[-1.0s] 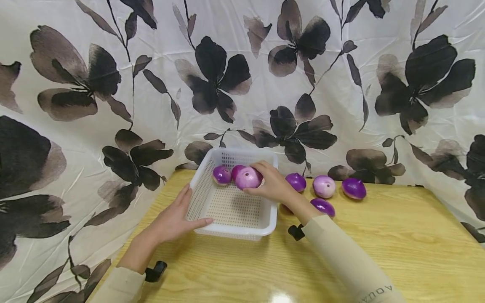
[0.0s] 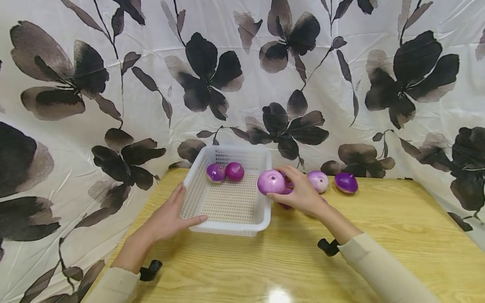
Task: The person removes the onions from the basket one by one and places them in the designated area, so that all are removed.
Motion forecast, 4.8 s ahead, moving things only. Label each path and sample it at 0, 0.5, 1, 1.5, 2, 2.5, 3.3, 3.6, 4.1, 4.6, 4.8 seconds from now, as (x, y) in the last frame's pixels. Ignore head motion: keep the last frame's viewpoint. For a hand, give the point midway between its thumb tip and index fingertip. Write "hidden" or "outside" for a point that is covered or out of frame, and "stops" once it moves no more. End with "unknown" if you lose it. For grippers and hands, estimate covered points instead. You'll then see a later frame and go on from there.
pale purple onion: (271, 183) (292, 188) (312, 188) (327, 189) (341, 192) (346, 203) (349, 204) (347, 204) (347, 204) (344, 203) (338, 202)
right hand: (263, 182) (283, 186) (302, 186) (318, 187) (330, 190) (338, 198) (341, 199) (342, 199) (342, 200) (346, 204) (348, 205)

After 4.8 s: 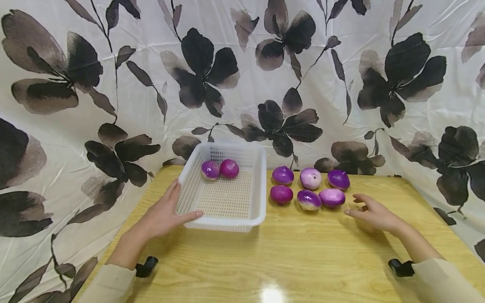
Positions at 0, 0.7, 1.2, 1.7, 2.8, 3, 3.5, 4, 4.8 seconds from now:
right hand: (341, 201) (329, 196) (309, 193) (286, 190) (243, 176) (237, 171) (225, 156) (222, 151) (222, 161)

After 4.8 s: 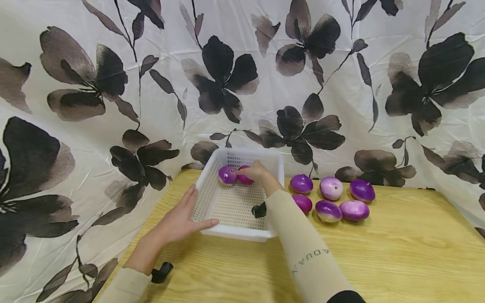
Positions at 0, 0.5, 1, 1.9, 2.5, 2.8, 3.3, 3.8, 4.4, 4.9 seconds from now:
magenta onion: (246, 175) (245, 177) (245, 180) (247, 160) (272, 167) (286, 178) (297, 197) (302, 224) (304, 231) (304, 232)
right hand: (239, 166) (236, 175) (237, 176) (241, 161) (262, 165) (275, 177) (287, 193) (293, 222) (294, 226) (295, 226)

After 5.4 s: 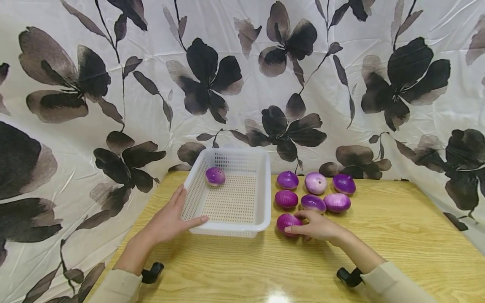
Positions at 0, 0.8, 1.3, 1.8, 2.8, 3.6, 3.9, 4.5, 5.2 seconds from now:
right hand: (282, 221) (283, 221) (292, 222) (296, 212) (246, 165) (217, 155) (211, 168) (205, 181) (203, 179)

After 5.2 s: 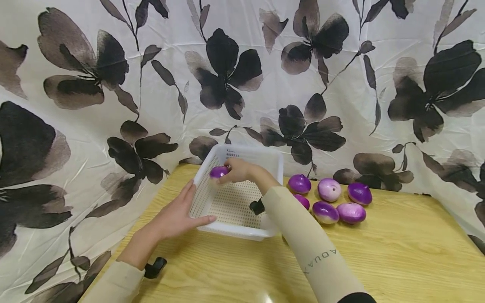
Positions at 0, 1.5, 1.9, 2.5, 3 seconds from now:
violet and white onion: (221, 174) (289, 195) (307, 207) (329, 224) (332, 238)
right hand: (214, 177) (279, 194) (297, 204) (317, 220) (319, 233)

